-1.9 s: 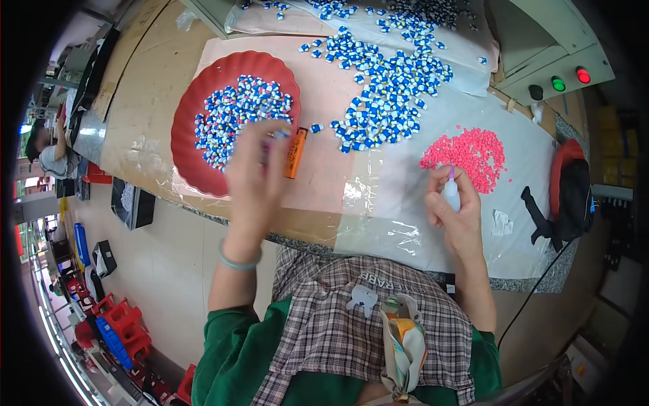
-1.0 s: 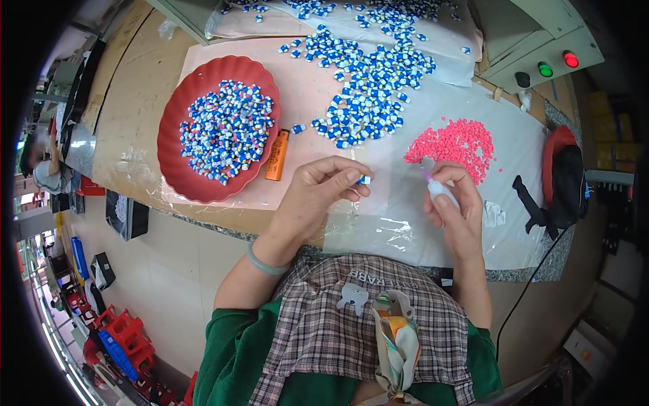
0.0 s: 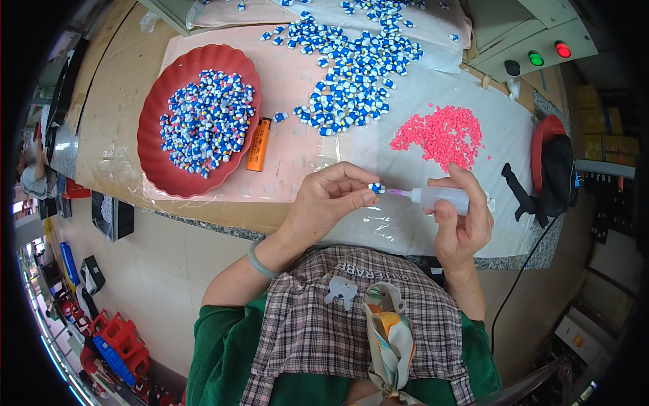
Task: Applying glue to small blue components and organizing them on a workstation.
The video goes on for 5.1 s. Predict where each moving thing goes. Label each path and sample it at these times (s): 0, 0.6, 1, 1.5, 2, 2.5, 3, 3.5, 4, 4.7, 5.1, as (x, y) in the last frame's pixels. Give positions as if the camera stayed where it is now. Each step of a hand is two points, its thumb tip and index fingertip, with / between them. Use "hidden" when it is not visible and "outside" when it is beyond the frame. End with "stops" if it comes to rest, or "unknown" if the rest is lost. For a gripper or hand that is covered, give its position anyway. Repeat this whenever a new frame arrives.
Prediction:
small glue bottle with purple nozzle: (440, 199) (443, 194) (439, 170) (420, 157) (428, 169) (413, 190) (404, 195) (412, 191) (415, 191) (446, 188) (438, 198)
small blue and white component: (376, 188) (375, 187) (367, 187) (367, 188) (369, 188) (373, 192) (372, 194) (311, 162) (325, 173) (341, 187) (341, 191)
small blue and white component: hidden hidden hidden hidden hidden hidden hidden hidden (332, 140) (370, 178) (372, 182)
left hand: (370, 196)/(373, 180) (370, 195)/(373, 181) (362, 193)/(365, 181) (361, 194)/(364, 182) (362, 195)/(367, 182) (369, 199)/(371, 185) (368, 199)/(373, 187) (334, 166)/(338, 145) (333, 148)/(330, 139) (366, 188)/(371, 173) (368, 191)/(372, 174)
right hand: (439, 200)/(454, 165) (436, 193)/(451, 167) (425, 176)/(435, 162) (413, 155)/(417, 146) (404, 170)/(409, 169) (384, 196)/(394, 184) (378, 196)/(389, 187) (384, 193)/(394, 178) (398, 192)/(405, 177) (448, 186)/(453, 159) (441, 197)/(453, 164)

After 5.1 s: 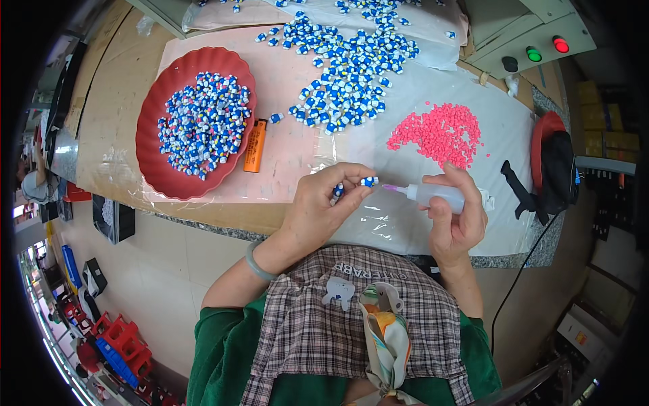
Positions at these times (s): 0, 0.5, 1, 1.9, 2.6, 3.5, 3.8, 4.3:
small glue bottle with purple nozzle: (435, 197) (430, 197) (453, 170) (405, 153) (405, 182) (407, 184) (410, 187) (427, 185)
small blue and white component: (338, 191) (338, 192) (331, 188) (327, 188) (333, 192) (312, 166) hidden hidden
small blue and white component: (369, 182) (370, 183) (361, 179) (357, 180) (363, 184) (321, 156) hidden hidden
small blue and white component: hidden hidden hidden hidden hidden hidden (331, 127) (351, 174)
left hand: (365, 191)/(369, 174) (365, 191)/(369, 175) (358, 189)/(363, 174) (355, 190)/(359, 173) (361, 194)/(365, 177) (336, 160)/(338, 150) (334, 133)/(326, 121) (344, 170)/(357, 164)
right hand: (438, 196)/(450, 162) (427, 197)/(442, 164) (437, 177)/(449, 153) (404, 154)/(407, 143) (382, 189)/(388, 178) (381, 185)/(393, 161) (386, 187)/(396, 173) (418, 187)/(420, 166)

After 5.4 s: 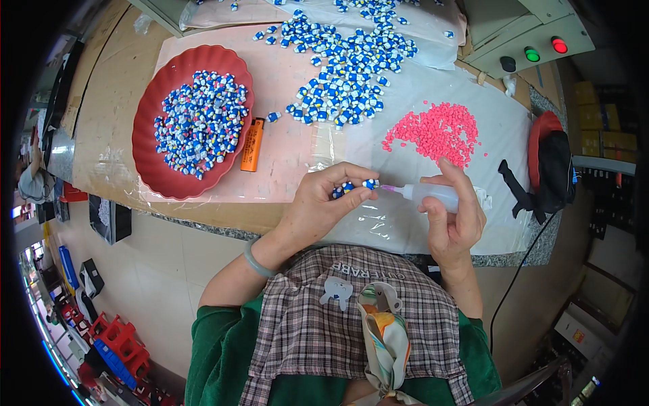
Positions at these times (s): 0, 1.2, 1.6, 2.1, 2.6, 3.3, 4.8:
small glue bottle with purple nozzle: (431, 196) (402, 156) (396, 156) (402, 181) (392, 187) (389, 188) (410, 183)
small blue and white component: (337, 192) (321, 191) (320, 191) (326, 193) hidden hidden hidden
small blue and white component: (347, 187) (330, 185) (330, 185) (336, 187) (343, 192) hidden hidden
small blue and white component: (370, 184) (352, 181) (352, 181) (359, 183) (361, 188) (360, 187) hidden
left hand: (368, 194)/(373, 177) (350, 191)/(355, 174) (350, 190)/(355, 173) (355, 191)/(362, 177) (360, 194)/(365, 179) (360, 193)/(365, 178) (368, 173)/(381, 170)
right hand: (422, 197)/(443, 163) (396, 155)/(399, 144) (396, 159)/(398, 146) (380, 189)/(387, 181) (371, 190)/(385, 180) (368, 187)/(381, 173) (385, 181)/(391, 170)

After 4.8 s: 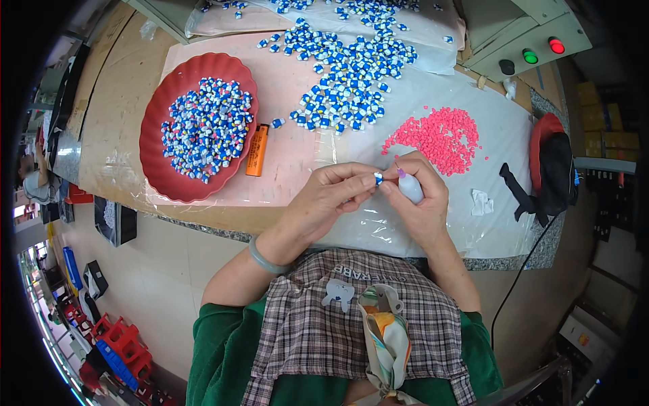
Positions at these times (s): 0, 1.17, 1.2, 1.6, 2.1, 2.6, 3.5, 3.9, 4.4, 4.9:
small glue bottle with purple nozzle: (410, 187) (442, 187) (441, 188) (435, 197) (435, 196) (436, 173) (429, 173) (424, 184) (405, 193) (395, 197)
small blue and white component: (378, 179) (373, 185) (373, 185) (374, 186) (374, 185) (366, 186) (367, 186) (371, 189) stops
left hand: (369, 177)/(381, 174) (369, 190)/(377, 176) (370, 190)/(377, 176) (372, 193)/(380, 178) (371, 193)/(379, 177) (364, 191)/(370, 178) (363, 193)/(370, 179) (367, 194)/(374, 183) (370, 200)/(378, 185) (364, 198)/(370, 185)
right hand: (385, 185)/(391, 175) (446, 184)/(452, 153) (446, 187)/(452, 154) (436, 196)/(447, 163) (425, 197)/(443, 167) (418, 171)/(425, 157) (403, 176)/(406, 175) (398, 189)/(399, 187) (383, 197)/(391, 178) (379, 196)/(387, 173)

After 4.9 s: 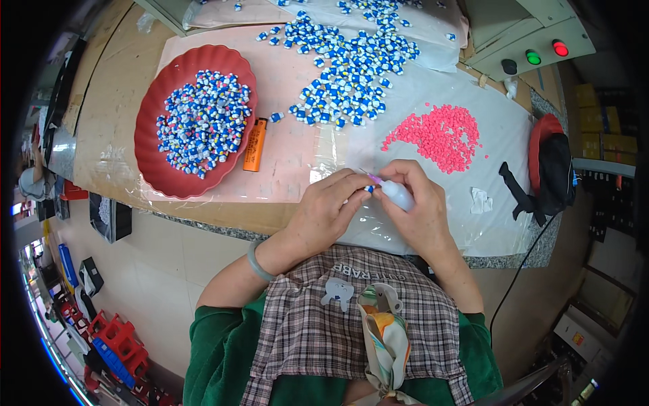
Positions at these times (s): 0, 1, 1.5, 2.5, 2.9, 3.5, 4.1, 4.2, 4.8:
small glue bottle with purple nozzle: (396, 194) (416, 187) (399, 182) (398, 194) (392, 193) (389, 213) (418, 195) (434, 186) (441, 195)
small blue and white component: hidden hidden (360, 169) (364, 178) (366, 183) (359, 176) (360, 177) (364, 178) (371, 187)
left hand: (365, 195)/(372, 182) (337, 127)/(344, 116) (355, 171)/(365, 157) (361, 186)/(363, 167) (363, 193)/(365, 172) (355, 182)/(358, 166) (353, 181)/(362, 166) (358, 183)/(365, 169) (366, 192)/(371, 176)
right hand: (379, 193)/(388, 170) (398, 186)/(404, 175) (372, 183)/(381, 165) (375, 190)/(383, 183) (376, 189)/(380, 180) (368, 212)/(372, 206) (409, 201)/(414, 178) (421, 191)/(430, 166) (446, 196)/(454, 157)

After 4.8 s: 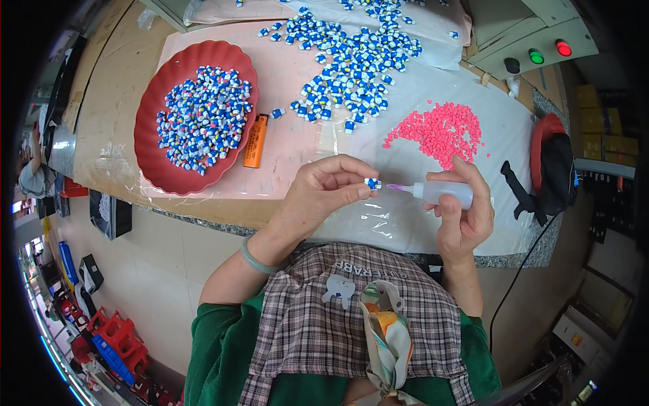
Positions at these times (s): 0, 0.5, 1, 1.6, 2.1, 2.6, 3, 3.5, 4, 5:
small glue bottle with purple nozzle: (443, 193) (437, 196) (480, 165) (468, 172) (408, 157) (395, 154) (415, 165) (408, 165) (402, 166) (423, 154)
small blue and white component: (372, 184) (373, 185) (367, 183) (368, 186) (365, 188) (364, 189) (360, 187) (350, 180) stops
left hand: (367, 190)/(372, 173) (367, 190)/(373, 175) (360, 188)/(367, 175) (360, 189)/(367, 177) (358, 192)/(365, 179) (357, 193)/(364, 181) (355, 191)/(361, 179) (342, 185)/(348, 170) (344, 184)/(350, 170) (347, 181)/(354, 171)
right hand: (448, 194)/(456, 154) (431, 200)/(449, 162) (467, 168)/(475, 152) (461, 167)/(467, 157) (400, 155)/(402, 143) (398, 160)/(390, 142) (415, 165)/(408, 153) (403, 164)/(402, 154) (401, 168)/(398, 154) (419, 154)/(419, 144)

